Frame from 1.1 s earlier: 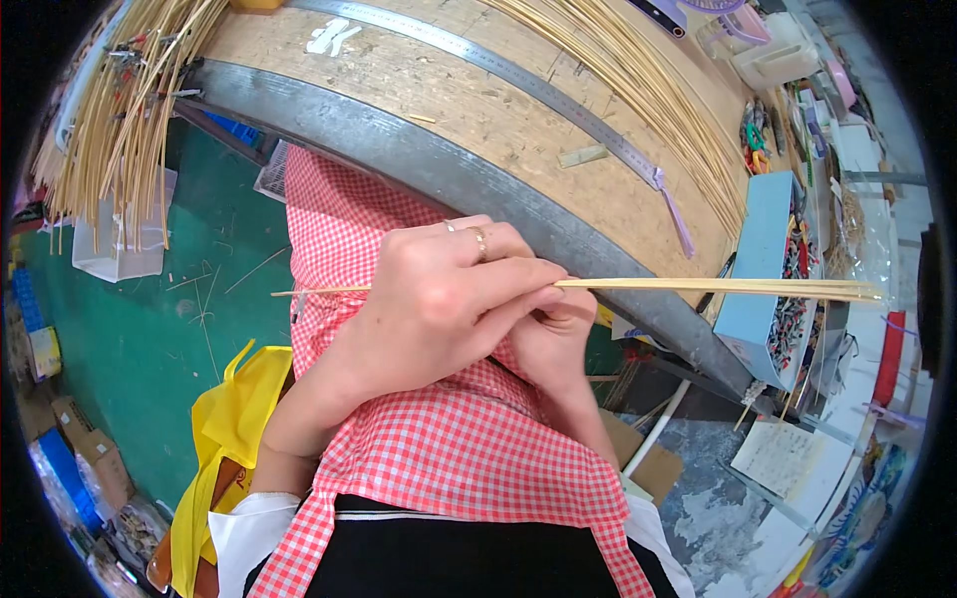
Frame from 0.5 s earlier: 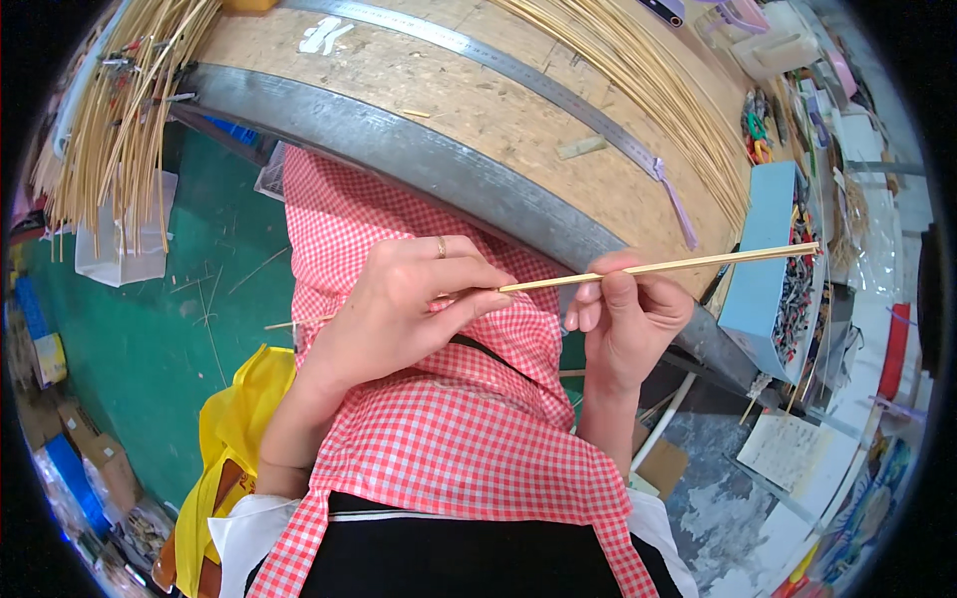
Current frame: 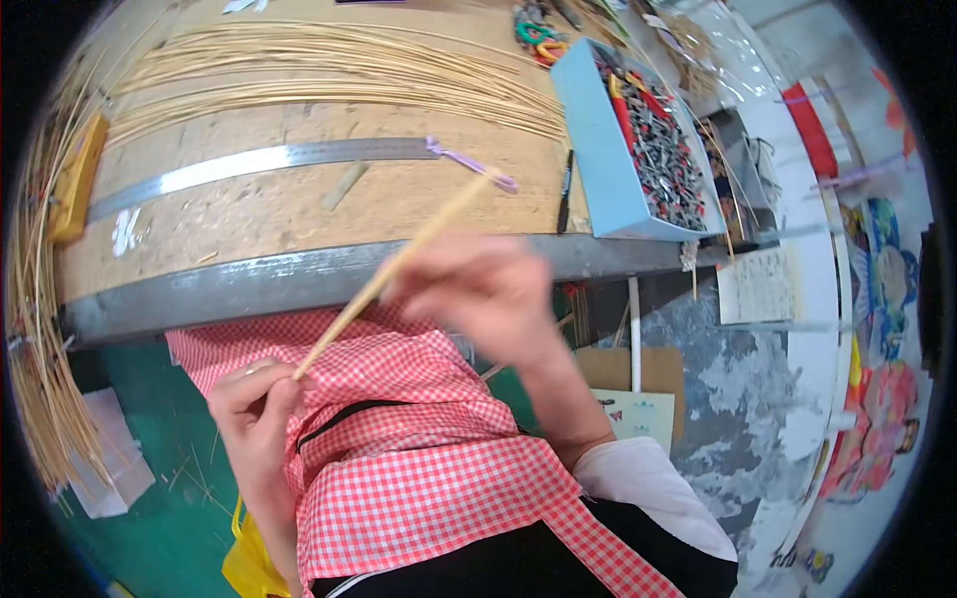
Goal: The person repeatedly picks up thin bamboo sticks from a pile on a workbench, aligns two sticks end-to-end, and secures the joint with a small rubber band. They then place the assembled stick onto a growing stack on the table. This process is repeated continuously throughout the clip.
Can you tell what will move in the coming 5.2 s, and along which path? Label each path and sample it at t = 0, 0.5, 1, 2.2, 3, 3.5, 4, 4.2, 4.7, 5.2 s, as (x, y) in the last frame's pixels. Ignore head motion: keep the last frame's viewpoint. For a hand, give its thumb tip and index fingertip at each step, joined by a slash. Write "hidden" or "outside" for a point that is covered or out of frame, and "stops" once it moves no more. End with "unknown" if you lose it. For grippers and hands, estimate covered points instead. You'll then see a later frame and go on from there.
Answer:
clipped bundle of thin bamboo strips: (311, 359) (255, 340) (260, 341) (333, 321) (366, 305) (303, 333) hidden hidden hidden hidden
small metal clip: hidden (650, 176) (676, 150) (332, 324) (343, 350) (277, 383) hidden hidden hidden hidden
second small metal clip: hidden hidden hidden hidden (555, 214) (510, 329) hidden hidden hidden hidden
left hand: (295, 378)/(303, 380) (247, 366)/(255, 371) (250, 366)/(259, 372) (290, 353)/(290, 344) (267, 358)/(265, 328) (215, 389)/(205, 368) unknown
right hand: (413, 299)/(397, 272) (648, 186)/(649, 179) (688, 164)/(678, 141) (342, 336)/(327, 323) (573, 178)/(557, 175) (718, 201)/(707, 186) (663, 188)/(651, 166) (650, 188)/(638, 167) (463, 109)/(460, 99) (420, 69)/(425, 66)

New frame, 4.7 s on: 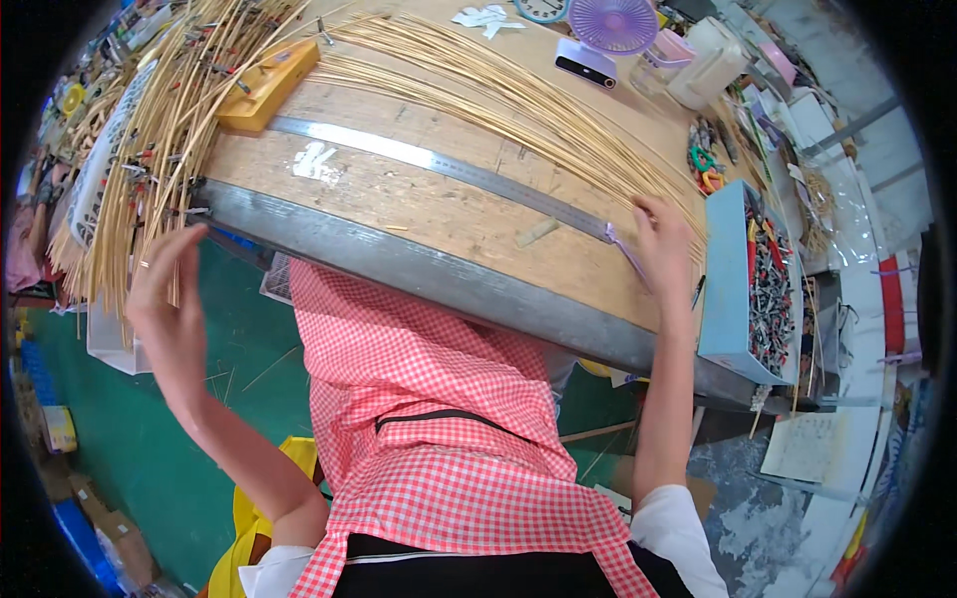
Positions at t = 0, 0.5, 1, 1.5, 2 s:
few loose thin bamboo strips: hidden hidden hidden (531, 118) (467, 194)
left hand: (189, 254)/(195, 229) (319, 300)/(326, 285) (339, 301)/(345, 291) (362, 307)/(369, 292) (395, 310)/(400, 272)
right hand: (640, 209)/(639, 199) (609, 157)/(612, 155) (644, 156)/(646, 156) (662, 231)/(663, 234) (589, 355)/(590, 353)

